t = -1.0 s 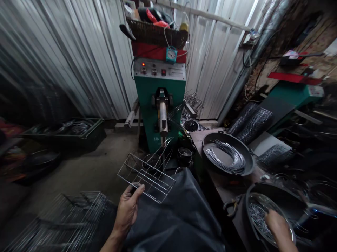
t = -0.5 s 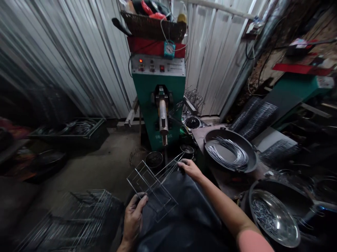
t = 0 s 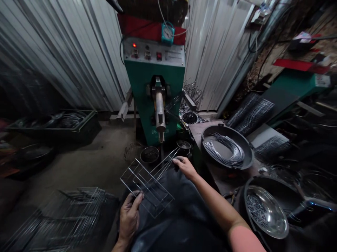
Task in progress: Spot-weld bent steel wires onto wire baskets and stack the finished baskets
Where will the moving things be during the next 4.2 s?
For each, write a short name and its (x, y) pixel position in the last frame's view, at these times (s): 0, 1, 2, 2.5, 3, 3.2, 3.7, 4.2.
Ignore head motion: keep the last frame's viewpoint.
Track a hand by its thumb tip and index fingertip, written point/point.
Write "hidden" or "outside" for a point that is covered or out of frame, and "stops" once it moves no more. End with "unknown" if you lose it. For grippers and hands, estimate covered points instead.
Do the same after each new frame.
wire basket with arched handles: (150, 185) (146, 172) (147, 166) (147, 163) (146, 161) (147, 162) (145, 159) (143, 159)
small metal wire piece: (173, 160) (165, 150) (165, 145) (164, 143) (166, 139) (167, 140) (166, 138) (164, 138)
left hand: (141, 195)/(140, 193) (137, 180)/(136, 180) (139, 171)/(138, 172) (140, 166)/(140, 168) (141, 166)/(140, 168) (140, 166)/(140, 168) (136, 163)/(136, 165) (131, 168)/(131, 162)
right hand: (172, 159)/(174, 165) (165, 149)/(165, 155) (166, 144)/(166, 149) (165, 141)/(166, 146) (170, 140)/(168, 139) (168, 141)/(167, 141) (166, 140)/(166, 139) (165, 138)/(165, 137)

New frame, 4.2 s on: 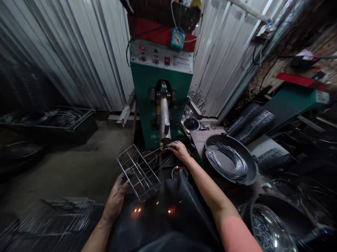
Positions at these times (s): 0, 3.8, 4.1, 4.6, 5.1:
wire basket with arched handles: (143, 171) (139, 189) (135, 191) (138, 191) (129, 202)
left hand: (129, 183)/(129, 173) (142, 218)/(150, 216) (139, 226)/(149, 223) (142, 226)/(149, 224) (121, 224)/(116, 216)
right hand: (168, 147)/(167, 146) (257, 225)/(257, 223) (258, 225)/(259, 223) (259, 225)/(260, 224) (293, 230)/(288, 228)

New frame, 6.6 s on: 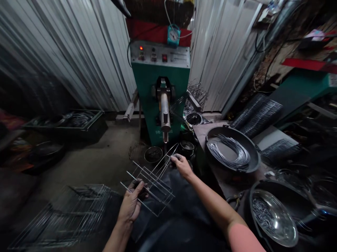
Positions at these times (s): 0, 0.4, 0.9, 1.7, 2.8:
wire basket with arched handles: (151, 184) (149, 186) (150, 193) (152, 180) (151, 165)
left hand: (145, 182)/(141, 180) (128, 193)/(122, 192) (166, 169)/(160, 168) (167, 158)/(162, 160) (166, 147)/(162, 150)
right hand: (170, 156)/(172, 162) (168, 161)/(169, 166) (168, 161)/(170, 167) (168, 151)/(169, 157) (169, 153)/(167, 155)

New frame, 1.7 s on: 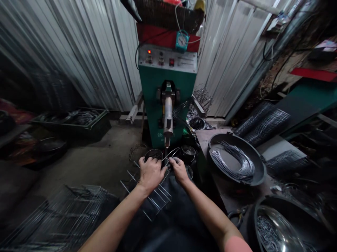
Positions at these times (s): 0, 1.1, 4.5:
wire basket with arched handles: (150, 188) (150, 171) (33, 211)
left hand: (167, 165)/(162, 166) (167, 153)/(163, 155) outside
right hand: (169, 158)/(169, 164) (169, 159)/(167, 161) (183, 175)/(180, 170)

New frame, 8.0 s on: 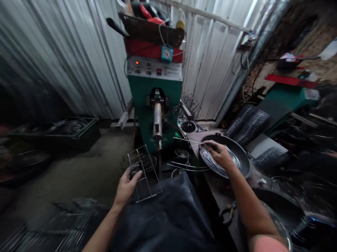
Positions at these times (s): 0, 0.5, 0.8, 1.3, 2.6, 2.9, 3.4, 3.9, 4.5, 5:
rectangular wire basket: (144, 174) (146, 166) (147, 164) (149, 162) (148, 162) (149, 164) (150, 162) (150, 158) (151, 156) (151, 155)
pair of bent steel wires: (194, 154) (168, 161) (169, 157) (170, 155) (171, 154) (170, 154) (171, 152) (169, 148) (166, 147) (166, 148)
left hand: (142, 170)/(140, 166) (144, 160)/(143, 156) (146, 158)/(146, 154) (148, 155)/(148, 152) (148, 153)/(148, 150) (148, 153)/(148, 150) (149, 152)/(147, 149) (148, 152)/(146, 148) (148, 150)/(146, 147) (148, 148)/(146, 145)
right hand: (205, 146)/(202, 144) (175, 152)/(174, 152) (176, 151)/(174, 151) (177, 150)/(175, 150) (177, 149)/(175, 149) (176, 148)/(175, 148) (179, 158)/(178, 156) (170, 152)/(168, 152) (169, 149)/(168, 150) (169, 147)/(168, 147)

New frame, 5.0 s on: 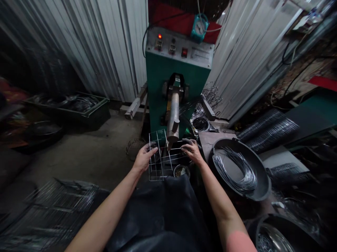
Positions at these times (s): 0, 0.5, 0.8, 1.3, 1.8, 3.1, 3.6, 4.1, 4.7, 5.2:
rectangular wire basket: (161, 155) (159, 156) (159, 156) (158, 161) (121, 207) (151, 193) (150, 176) (156, 169) (162, 163) (162, 163)
pair of bent steel wires: (178, 150) (178, 150) (178, 149) (178, 154) (167, 137) (184, 168) (179, 165) (177, 161) (178, 156) (179, 156)
left hand: (158, 148)/(156, 143) (158, 149)/(156, 143) (159, 148)/(156, 143) (156, 154)/(155, 147) (101, 183)/(106, 183) (149, 201)/(146, 191) (148, 175)/(146, 171) (153, 164)/(151, 154) (159, 158)/(157, 149) (160, 156)/(157, 149)
right hand: (182, 148)/(180, 149) (181, 149)/(180, 149) (181, 149)/(180, 149) (180, 154)/(179, 154) (200, 190)/(203, 162) (179, 166)/(180, 165) (188, 164)/(189, 162) (177, 156)/(176, 157) (178, 151)/(179, 152) (178, 149)/(179, 151)

